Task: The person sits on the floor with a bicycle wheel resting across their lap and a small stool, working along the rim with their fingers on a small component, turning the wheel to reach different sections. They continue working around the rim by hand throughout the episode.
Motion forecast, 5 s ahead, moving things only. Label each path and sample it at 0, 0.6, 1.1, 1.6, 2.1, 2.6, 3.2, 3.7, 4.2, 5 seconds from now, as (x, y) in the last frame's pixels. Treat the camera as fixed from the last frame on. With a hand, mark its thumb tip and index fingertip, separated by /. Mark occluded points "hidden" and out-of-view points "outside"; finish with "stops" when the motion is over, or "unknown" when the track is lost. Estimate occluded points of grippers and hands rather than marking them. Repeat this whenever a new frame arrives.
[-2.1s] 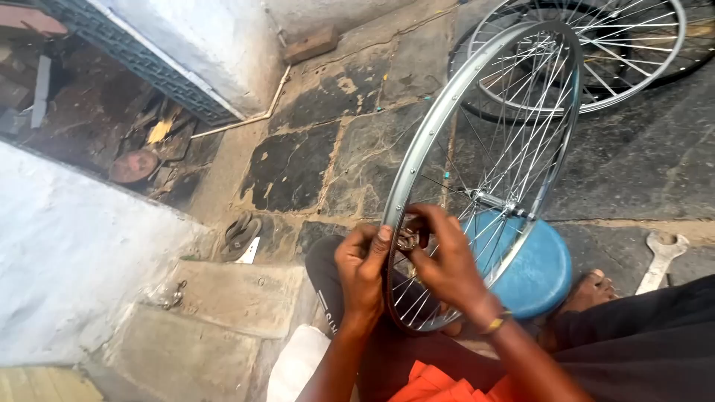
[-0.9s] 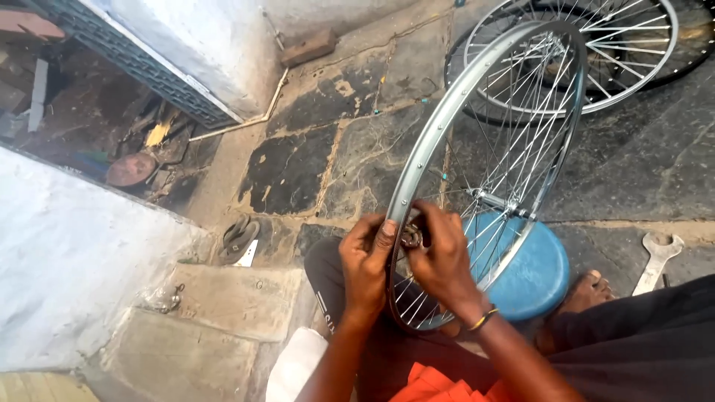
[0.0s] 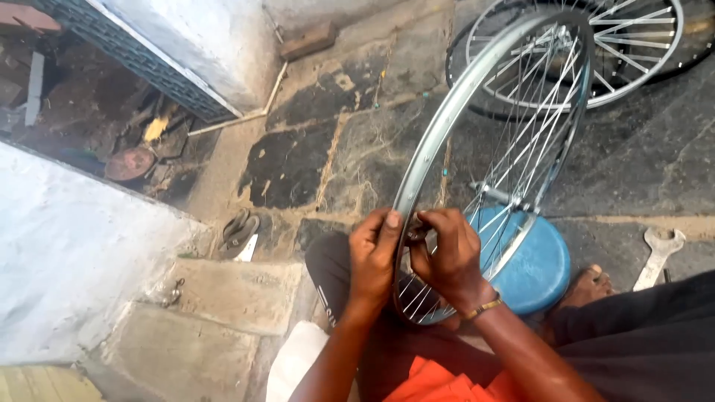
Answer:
silver spoked bicycle wheel: (495, 176) (482, 186) (485, 174) (494, 179) (498, 176) (495, 184) (485, 184) hidden hidden (486, 194)
small round metal spoke key: (417, 231) (416, 229) (402, 220) (411, 226) (413, 224) (412, 226) (440, 213) (411, 229) (417, 231) (426, 233)
left hand: (399, 217)/(413, 221) (377, 199)/(394, 222) (379, 214)/(385, 223) (393, 221)/(395, 213) (395, 216)/(399, 214) (394, 220)/(403, 219) (394, 210)/(400, 226) unknown
right hand: (419, 232)/(426, 214) (415, 243)/(425, 233) (407, 235)/(400, 204) (405, 241)/(413, 231) (412, 226)/(415, 202) (401, 241)/(415, 238) (437, 230)/(454, 213) (415, 243)/(415, 227) (384, 261)/(385, 249) (427, 246)/(433, 215)

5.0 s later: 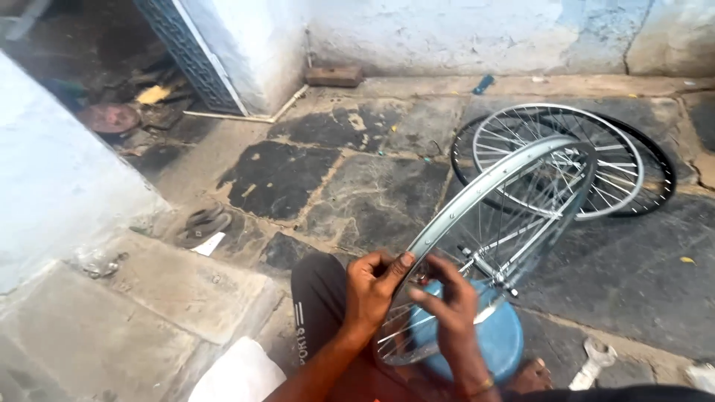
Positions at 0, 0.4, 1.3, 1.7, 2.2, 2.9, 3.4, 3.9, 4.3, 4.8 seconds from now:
silver spoked bicycle wheel: (486, 255) (492, 259) (485, 257) (497, 246) (490, 251) (484, 258) (486, 249) stops
small round metal spoke key: (421, 276) (429, 279) (424, 275) (429, 273) (418, 279) (456, 278) (422, 276) (420, 270) (420, 274) (423, 275)
left hand: (409, 260)/(408, 269) (416, 265)/(422, 273) (410, 257)/(412, 260) (409, 264)/(399, 284) (404, 267)/(409, 269) (419, 249)/(407, 271) (407, 262)/(401, 274) (407, 258)/(409, 268) (409, 261)/(416, 257) (408, 255)/(411, 264)
right hand: (419, 289)/(431, 261) (419, 288)/(434, 279) (413, 289)/(430, 263) (432, 283)/(444, 267) (408, 287)/(421, 273) (444, 285)/(461, 275) (421, 286)/(426, 268) (412, 291)/(423, 267) (416, 285)/(429, 274) (414, 281)/(426, 271)

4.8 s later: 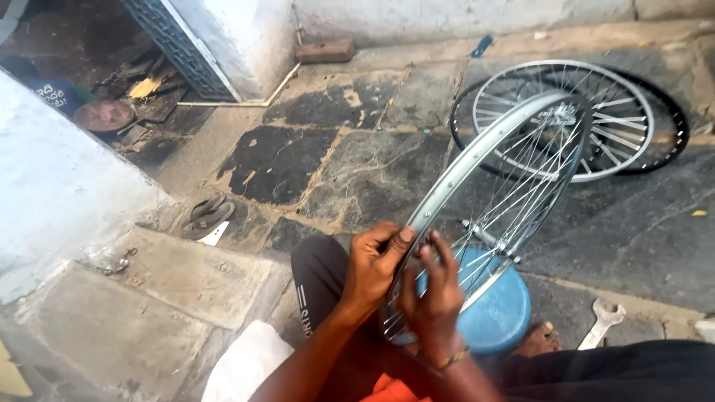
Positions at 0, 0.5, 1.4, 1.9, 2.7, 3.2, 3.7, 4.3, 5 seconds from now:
silver spoked bicycle wheel: (488, 221) (482, 220) (485, 222) (492, 220) (468, 217) (465, 221) (461, 225) (490, 218) (495, 218)
small round metal spoke key: (422, 248) (412, 249) (413, 257) (418, 247) (430, 245) (437, 243) (424, 255) (411, 268) (410, 265)
left hand: (405, 229)/(410, 237) (398, 233)/(392, 250) (403, 236)/(409, 233) (403, 235)/(404, 237) (360, 230)/(361, 221) unknown
right hand: (413, 255)/(425, 243) (418, 249)/(425, 223) (407, 262)/(421, 239) (413, 251)/(425, 235) (406, 254)/(424, 239) (424, 249)/(442, 240) (395, 279)/(404, 244) (407, 275)/(420, 245) (403, 280)/(413, 247)

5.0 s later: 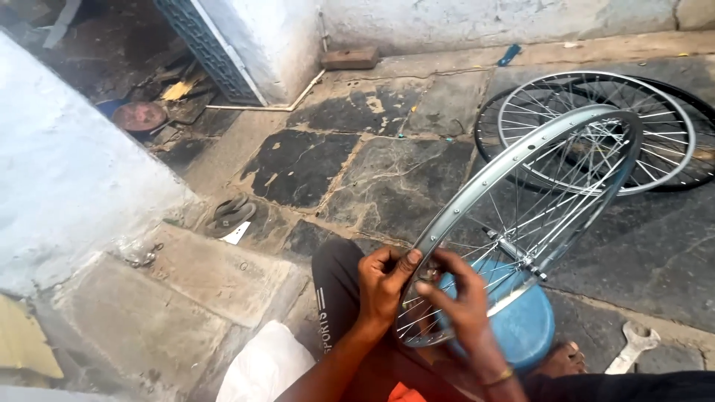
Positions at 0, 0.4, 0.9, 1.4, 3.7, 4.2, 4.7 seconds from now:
silver spoked bicycle wheel: (517, 232) (519, 231) (521, 234) (528, 232) (462, 220) (448, 221) (462, 224)
left hand: (414, 255)/(409, 271) (418, 252)/(420, 259) (423, 255)/(427, 259) (429, 256)/(427, 263) (397, 245)/(399, 233) (394, 258)/(396, 252) (417, 261)/(409, 255)
right hand: (421, 287)/(433, 256) (438, 280)/(440, 271) (434, 276)/(443, 267) (440, 273)/(451, 260) unknown

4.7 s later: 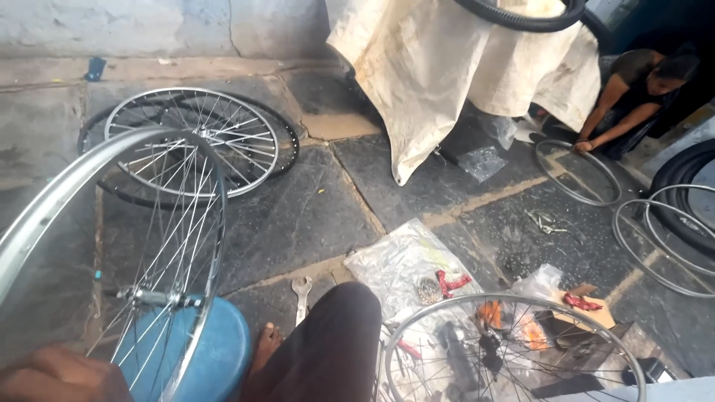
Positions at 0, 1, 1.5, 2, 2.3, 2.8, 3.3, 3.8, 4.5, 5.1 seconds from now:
silver spoked bicycle wheel: (117, 285) (113, 286) (110, 287) (133, 272) (130, 260) (129, 258) (165, 289) (198, 267) (204, 276) (196, 285)
small round metal spoke key: hidden hidden outside hidden hidden hidden (117, 333) (117, 347) (120, 345) (106, 356)
right hand: (29, 377)/(24, 367) outside/(27, 374) outside (46, 393)/(54, 359) (52, 388)/(38, 373) outside/(46, 372) (125, 352)/(134, 319) (107, 359)/(120, 330) (106, 357)/(124, 325) (92, 365)/(116, 338)

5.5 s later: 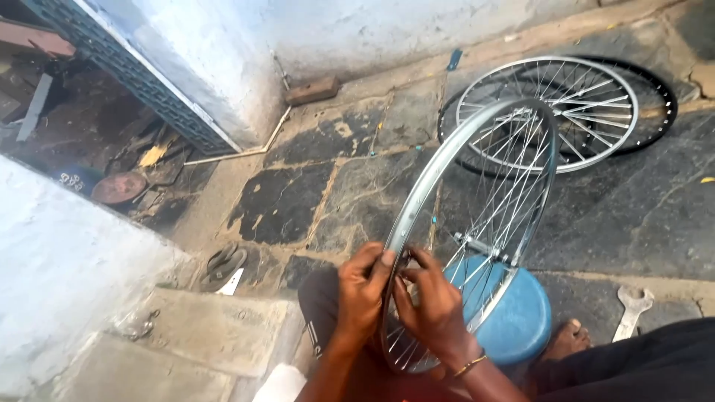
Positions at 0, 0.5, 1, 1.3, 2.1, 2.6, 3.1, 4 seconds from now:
silver spoked bicycle wheel: (473, 238) (466, 237) (476, 230) (477, 232) (476, 225) (479, 222) (479, 229) (475, 220)
small round metal spoke key: (404, 264) (436, 260) (406, 270) (417, 269) (407, 273) (410, 263) (427, 267) (407, 263)
left hand: (392, 249)/(398, 255) (391, 235)/(388, 267) (391, 258)/(398, 265) (393, 256)/(398, 260) (389, 256)/(394, 264) (394, 251)/(402, 258) (405, 233)/(399, 259) (389, 254)/(398, 257)
right hand: (399, 271)/(411, 255) (426, 271)/(443, 256) (405, 277)/(411, 253) (415, 278)/(415, 257) (401, 280)/(408, 253) (407, 272)/(417, 261) (427, 273)/(431, 262) (402, 270)/(416, 259)

